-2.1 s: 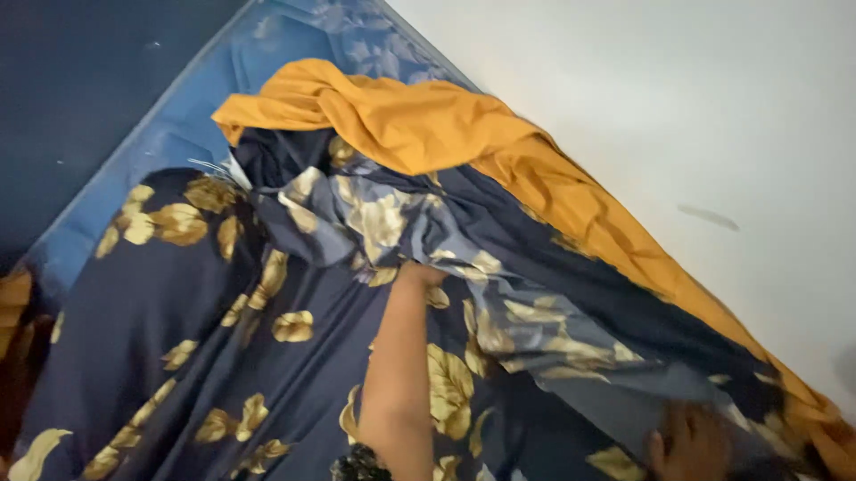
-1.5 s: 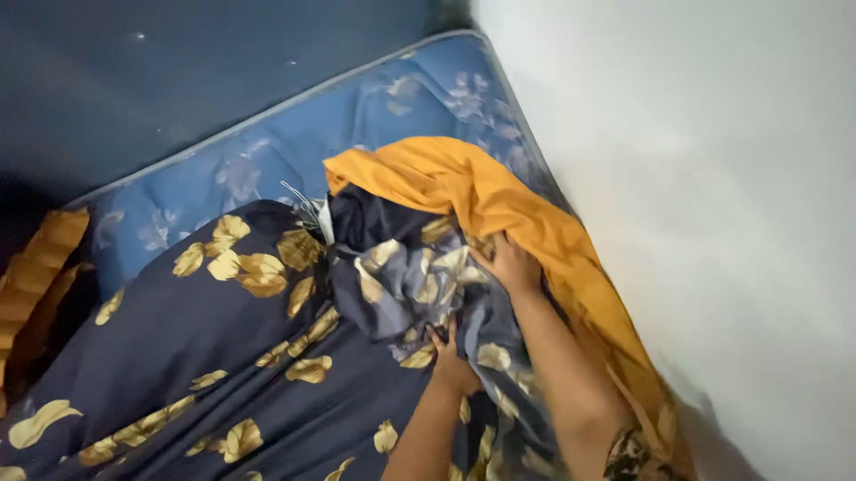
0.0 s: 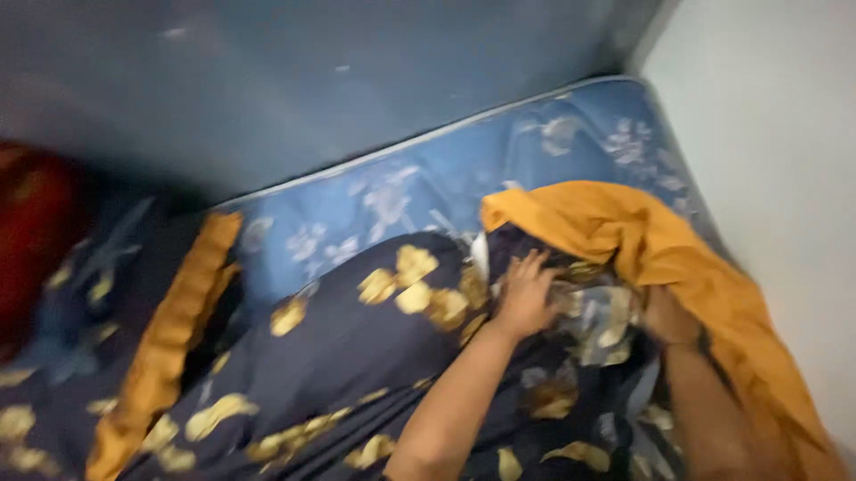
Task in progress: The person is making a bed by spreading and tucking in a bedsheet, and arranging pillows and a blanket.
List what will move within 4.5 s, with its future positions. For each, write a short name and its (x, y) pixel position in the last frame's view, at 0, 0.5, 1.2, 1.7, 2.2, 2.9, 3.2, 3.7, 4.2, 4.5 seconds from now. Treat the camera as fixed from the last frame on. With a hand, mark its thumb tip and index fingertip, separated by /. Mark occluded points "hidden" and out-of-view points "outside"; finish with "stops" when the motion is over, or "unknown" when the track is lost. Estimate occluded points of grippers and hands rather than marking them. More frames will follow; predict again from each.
navy leaf-print bedsheet with orange skirt: (535, 361) (404, 449) outside stops
navy leaf-print bolster: (388, 301) (424, 310) outside outside outside stops
stack of folded blankets, orange on top: (33, 254) (33, 254) (33, 254) (33, 254) (33, 254) (33, 254) (33, 254) (21, 266) outside outside
left hand: (557, 300)/(559, 268) (369, 325)/(346, 310) outside outside outside outside (126, 461)/(85, 464) (81, 388)/(48, 379) (69, 358)/(30, 347) (85, 380)/(64, 362)
right hand: (620, 293)/(645, 272) (553, 322)/(558, 309) (467, 417)/(486, 355) outside outside outside/(415, 437) (272, 432)/(249, 381) (128, 376)/(77, 312) (110, 375)/(44, 349) (130, 454)/(78, 429)

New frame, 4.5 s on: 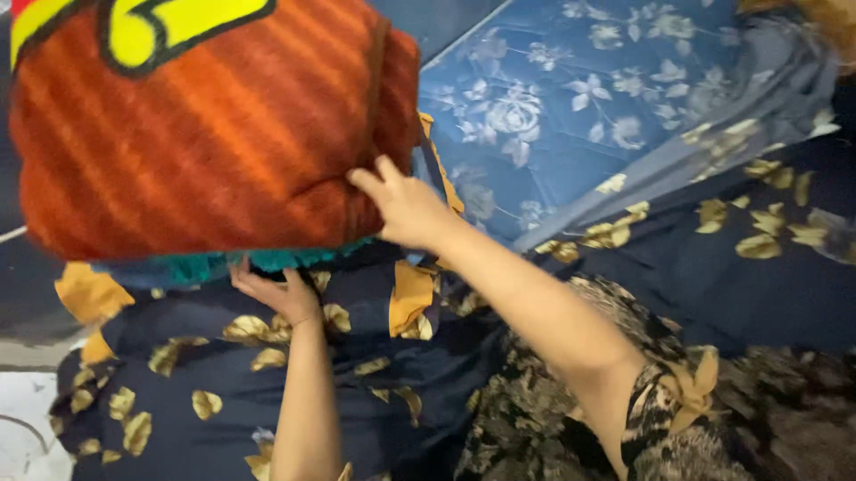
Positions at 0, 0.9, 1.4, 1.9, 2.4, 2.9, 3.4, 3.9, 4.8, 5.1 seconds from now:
stack of folded blankets, orange on top: (221, 134) (854, 142) outside outside stops
navy leaf-print pillow with orange ruffles: (341, 287) (341, 287) (341, 287) (270, 213) (293, 207) (315, 187) outside outside hidden hidden
small red checkered pillow: hidden hidden hidden hidden hidden (424, 237) (424, 237) (424, 237) (344, 249) (344, 257)
left hand: (276, 258)/(249, 251) (736, 307)/(753, 279) (783, 447)/(820, 438) (426, 176)/(415, 139) (282, 236)/(237, 227) (262, 182)/(252, 197) outside (848, 351)/outside (319, 280)/(285, 264) (322, 289)/(282, 278)
right hand: (382, 222)/(352, 168) outside outside (640, 274)/(647, 239) (384, 276)/(422, 224) (408, 211)/(421, 187) outside outside (445, 275)/(446, 250) (390, 278)/(418, 255)

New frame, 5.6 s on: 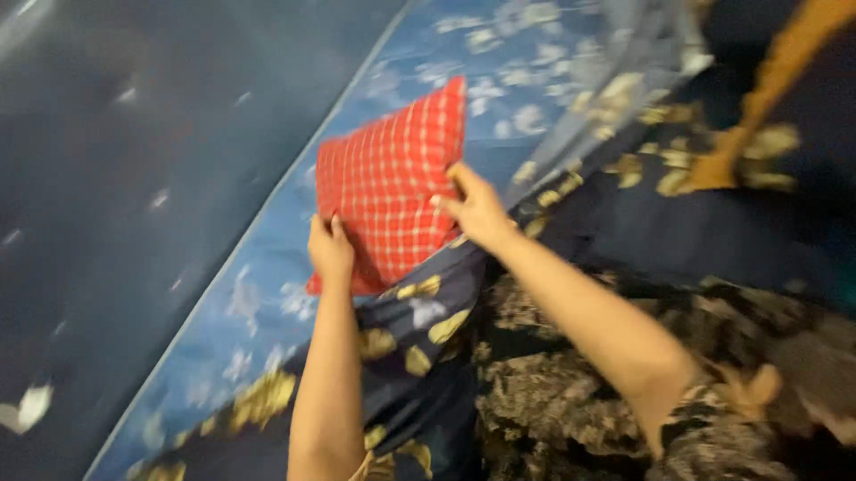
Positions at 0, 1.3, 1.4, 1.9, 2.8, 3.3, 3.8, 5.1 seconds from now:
navy leaf-print bedsheet with orange skirt: (428, 347) (532, 248) (501, 243) (511, 249) (463, 177) (466, 186) stops
small red checkered pillow: (391, 187) (783, 154) (783, 154) (783, 154) hidden hidden hidden hidden
left hand: (339, 217)/(334, 218) (449, 210)/(445, 207) (426, 190)/(419, 187) (395, 228)/(378, 223) (374, 209)/(353, 209) (378, 209)/(355, 208) (377, 207)/(355, 207) (385, 217)/(362, 215)
right hand: (436, 202)/(448, 186) (610, 212)/(616, 184) (573, 209)/(571, 168) (566, 156)/(561, 117) (423, 63)/(408, 26) (439, 95)/(433, 62) (440, 95)/(435, 65) (449, 105)/(445, 74)

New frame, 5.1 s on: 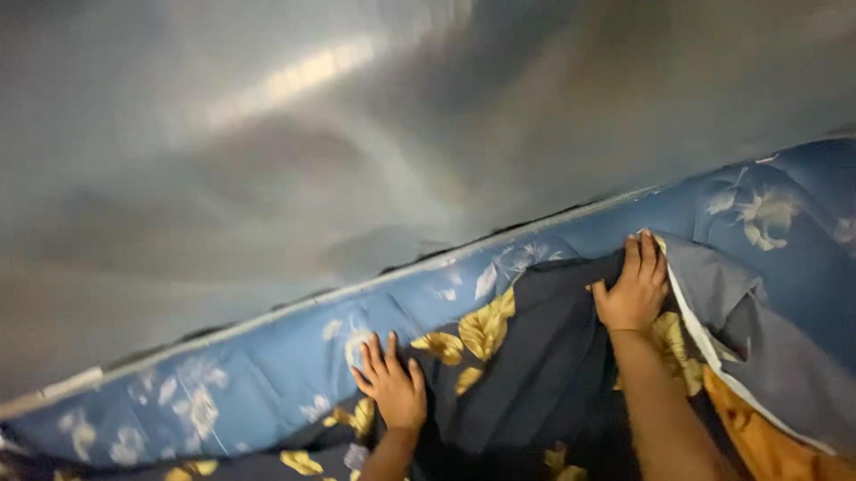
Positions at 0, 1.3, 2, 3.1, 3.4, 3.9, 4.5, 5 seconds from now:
navy leaf-print bedsheet with orange skirt: (522, 387) (433, 466) (389, 446) (293, 431) (311, 426) (215, 479) (216, 452) (303, 424)
left hand: (412, 361)/(390, 336) (388, 353)/(380, 337) (236, 360)/(231, 355) (248, 361)/(234, 336) (245, 360)/(223, 340) (207, 305)/(214, 303) (240, 295)/(221, 285) (224, 347)/(211, 331)
right hand: (598, 275)/(633, 235) (493, 356)/(483, 327) (409, 310)/(415, 299) (452, 247)/(457, 240) (416, 269)/(430, 245) (426, 265)/(444, 244) (437, 265)/(455, 247) (431, 271)/(449, 244)

